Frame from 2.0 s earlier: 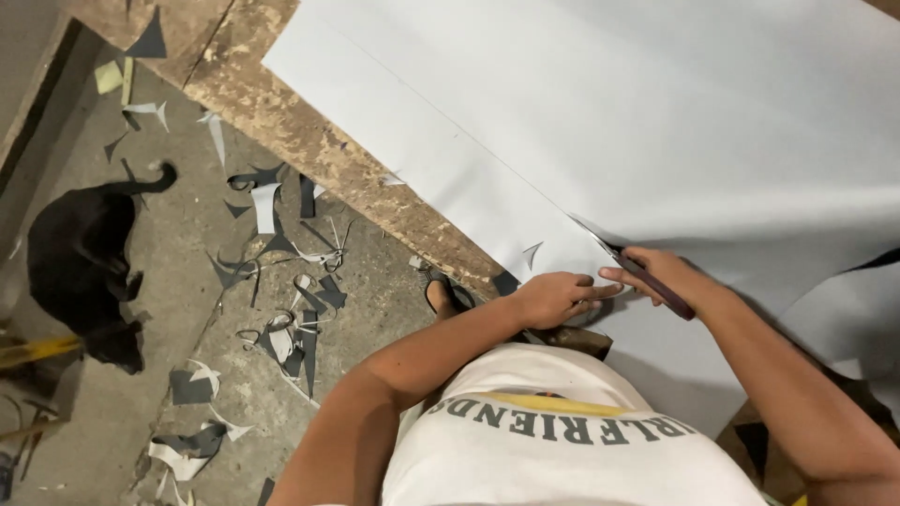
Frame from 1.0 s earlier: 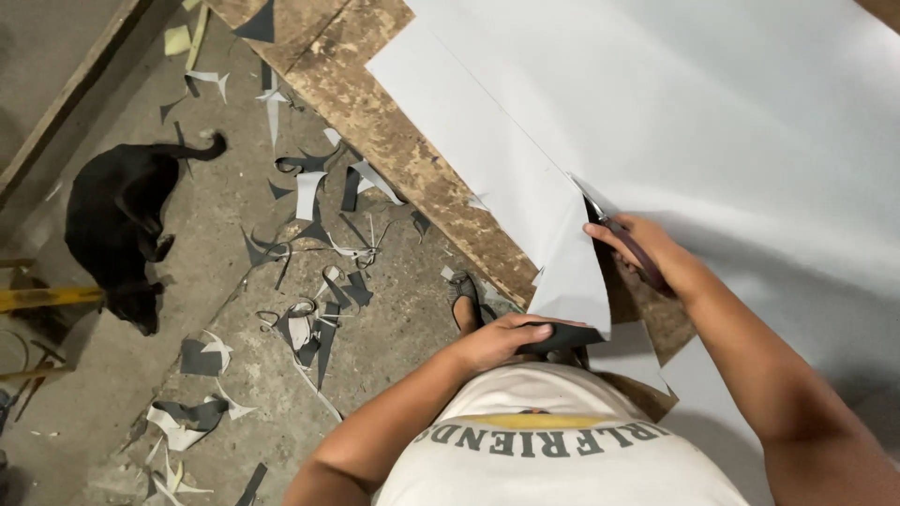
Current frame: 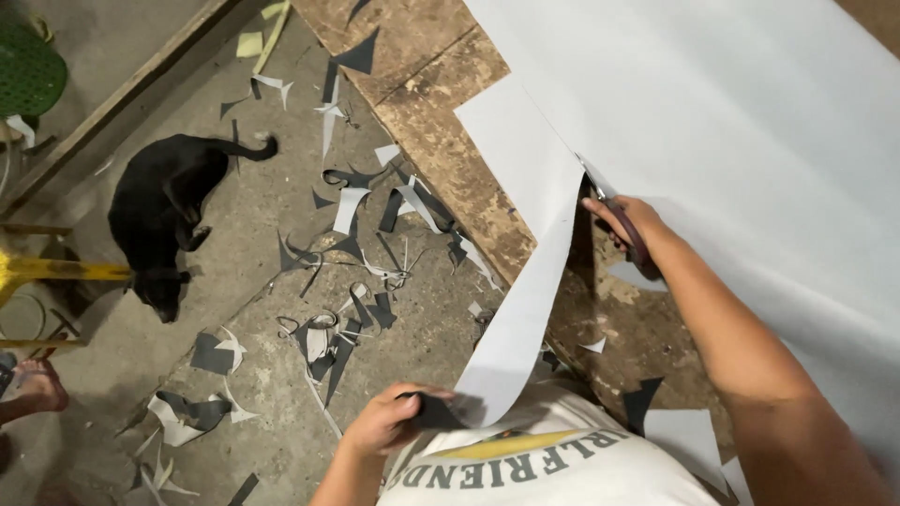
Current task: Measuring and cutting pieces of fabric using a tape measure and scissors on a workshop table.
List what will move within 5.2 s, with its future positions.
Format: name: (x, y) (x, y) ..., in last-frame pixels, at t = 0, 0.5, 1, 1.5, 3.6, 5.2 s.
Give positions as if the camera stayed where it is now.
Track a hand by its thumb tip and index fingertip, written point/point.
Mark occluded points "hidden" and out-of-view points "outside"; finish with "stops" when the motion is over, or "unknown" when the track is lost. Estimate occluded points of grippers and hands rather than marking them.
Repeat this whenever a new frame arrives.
scissors with maroon handles: (606, 201) (565, 144) (533, 111) (490, 174) (676, 350) (678, 374)
black fabric piece with grey backing: (534, 274) (472, 277) (437, 294) (413, 276) (586, 348) (558, 298)
left hand: (420, 403)/(449, 399) (325, 438)/(357, 427) (287, 438)/(305, 418) (359, 314)/(368, 304) (537, 342)/(525, 302) (599, 365)/(613, 324)
right hand: (581, 199)/(597, 220) (538, 142)/(559, 166) (504, 108)/(535, 130) (476, 172)/(479, 188) (656, 369)/(653, 352) (665, 385)/(657, 389)

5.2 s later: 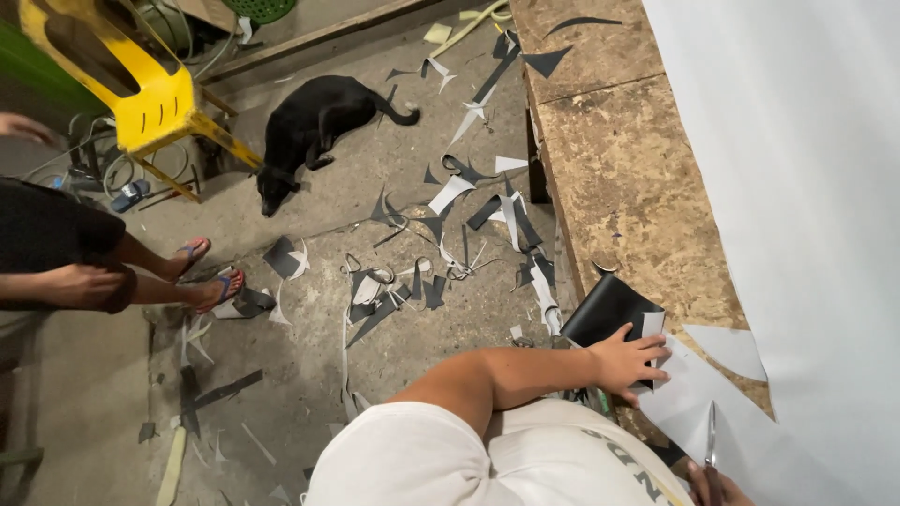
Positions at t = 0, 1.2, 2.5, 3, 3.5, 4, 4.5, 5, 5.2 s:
scissors with maroon handles: (710, 467) (688, 501) hidden outside (695, 472) (690, 462) (692, 455) (702, 422) (701, 417)
black fabric piece with grey backing: (626, 330) (614, 332) (655, 352) (643, 350) (639, 349) (635, 344) (636, 342) (632, 343) (630, 345)
left hand: (639, 408)/(670, 377) (635, 388)/(642, 376) (612, 339)/(612, 305) (651, 419)/(684, 404) (654, 417)/(681, 412) (658, 410)/(673, 410) (659, 409)/(674, 410) (656, 412)/(668, 413) (654, 410)/(665, 411)
right hand: (691, 469)/(679, 473) (680, 505)/outside unknown

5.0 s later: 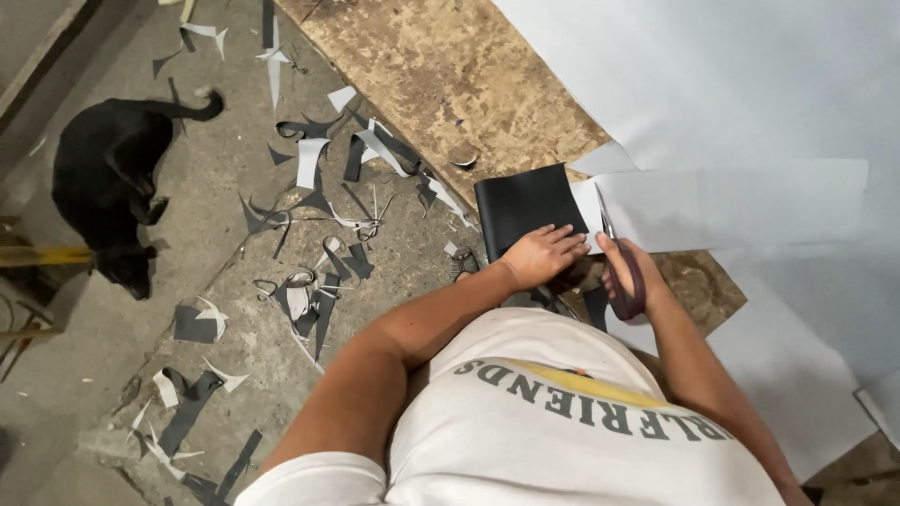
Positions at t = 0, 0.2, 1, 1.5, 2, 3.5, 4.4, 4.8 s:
scissors with maroon handles: (613, 240) (610, 237) (630, 160) (693, 177) (713, 198) (748, 195) (728, 177) (691, 194)
black fabric piece with grey backing: (527, 208) (526, 212) (587, 191) (585, 191) (601, 219) (595, 238) (584, 228) (587, 234)
left hand: (576, 255)/(585, 249) (573, 254)/(582, 249) (488, 194)/(487, 173) (534, 210)/(543, 197) (546, 222)/(543, 203) (539, 239)/(536, 208) (522, 213)/(521, 202) (582, 231)/(566, 215)
right hand: (598, 235)/(600, 258) (594, 230)/(597, 253) (597, 193)/(604, 188) (648, 206)/(684, 224) (653, 222)/(693, 188) (684, 219)/(722, 183) (663, 209)/(701, 169) (624, 224)/(670, 176)

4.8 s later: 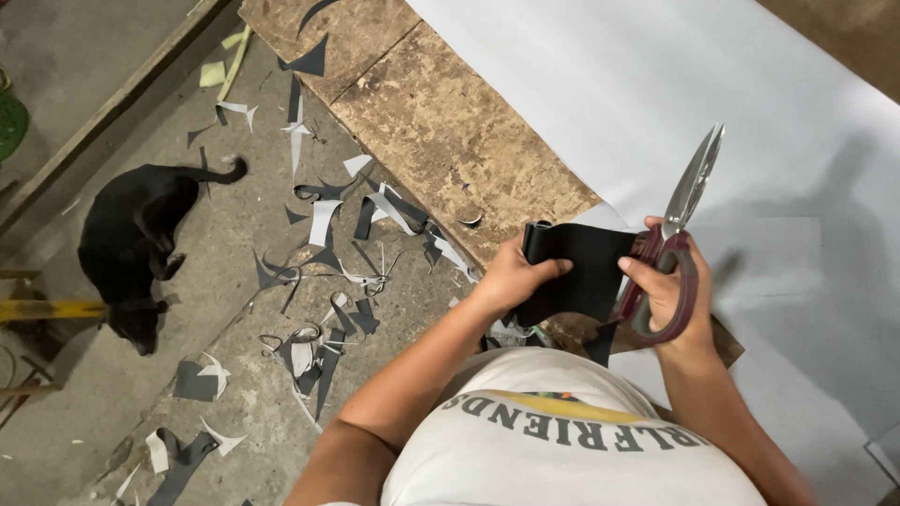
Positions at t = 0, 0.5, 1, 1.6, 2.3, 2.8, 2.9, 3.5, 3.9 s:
scissors with maroon handles: (668, 235) (688, 247) (670, 303) (676, 294) (661, 299) (622, 301) (612, 291) (642, 289) (889, 488)
black fabric piece with grey backing: (579, 271) (602, 272) (644, 263) (640, 251) (619, 258) (567, 254) (557, 258) (591, 305) outside
black fabric piece with grey backing: (759, 259) (759, 259) (759, 259) (759, 259) (759, 259) (759, 259) (759, 259) (759, 259) (715, 252)
left hand: (574, 269)/(560, 255) (611, 270)/(587, 240) (647, 262)/(624, 232) (649, 251)/(621, 223) (629, 261)/(604, 220) (560, 261)/(547, 214) (553, 265)/(540, 218) (604, 313)/(607, 265) (608, 260)/(582, 217)
right hand: (612, 262)/(648, 220) (632, 265)/(667, 233) (645, 325)/(668, 295) (641, 315)/(659, 282) (641, 319)/(640, 311) (605, 326)/(605, 302) (593, 321)/(598, 287) (603, 304)/(632, 283) outside

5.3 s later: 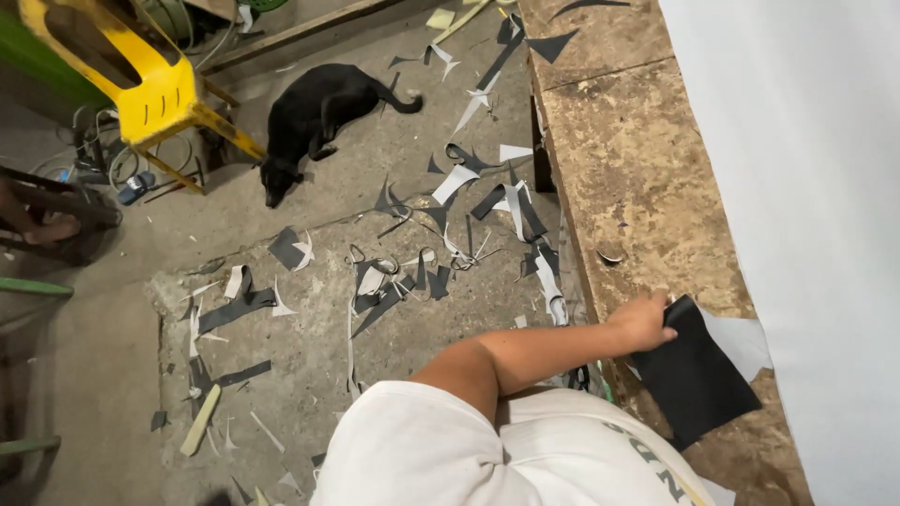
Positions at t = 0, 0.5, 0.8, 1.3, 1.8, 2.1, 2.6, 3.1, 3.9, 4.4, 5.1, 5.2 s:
black fabric piece with grey backing: (696, 377) (700, 387) (703, 398) (793, 486) outside outside outside outside outside outside outside outside
left hand: (679, 337)/(666, 306) (696, 364)/(686, 334) (675, 360)/(670, 355) (732, 410)/(740, 381) (767, 490)/(802, 426) (764, 481)/(790, 463) (787, 490)/outside outside outside outside outside outside

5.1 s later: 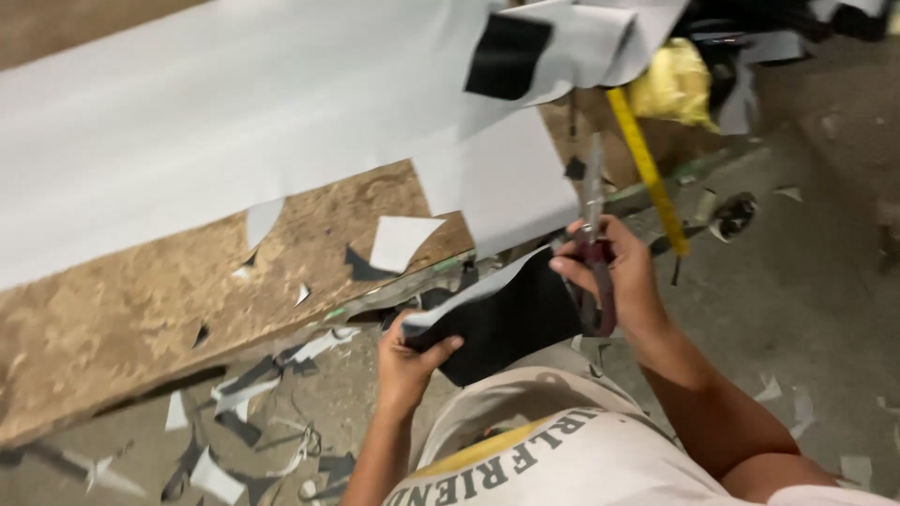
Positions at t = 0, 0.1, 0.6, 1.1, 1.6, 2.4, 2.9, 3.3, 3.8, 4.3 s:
scissors with maroon handles: (592, 236) (595, 237) (662, 219) (882, 199) (872, 193) (744, 236) (743, 224) (694, 213) (599, 166) (518, 124)
black fabric piece with grey backing: (499, 320) (506, 320) (572, 283) (765, 237) (782, 232) (731, 213) (716, 209) (647, 195) (533, 138) (439, 127)
left hand: (462, 346)/(437, 326) (461, 343)/(445, 318) (532, 264)/(519, 238) (727, 216)/(718, 212) (781, 215)/(758, 182) (724, 196)/(702, 171) (713, 191)/(690, 162) (649, 179)/(633, 142) (537, 126)/(531, 85) (433, 109)/(415, 85)
right hand: (553, 264)/(573, 230) (558, 262)/(577, 231) (627, 243)/(642, 214) (834, 209)/(857, 189) (829, 205)/(845, 185) (740, 250)/(721, 242) (740, 241)/(713, 235) (696, 242)/(686, 236) (587, 192)/(586, 176) (504, 144)/(519, 133)

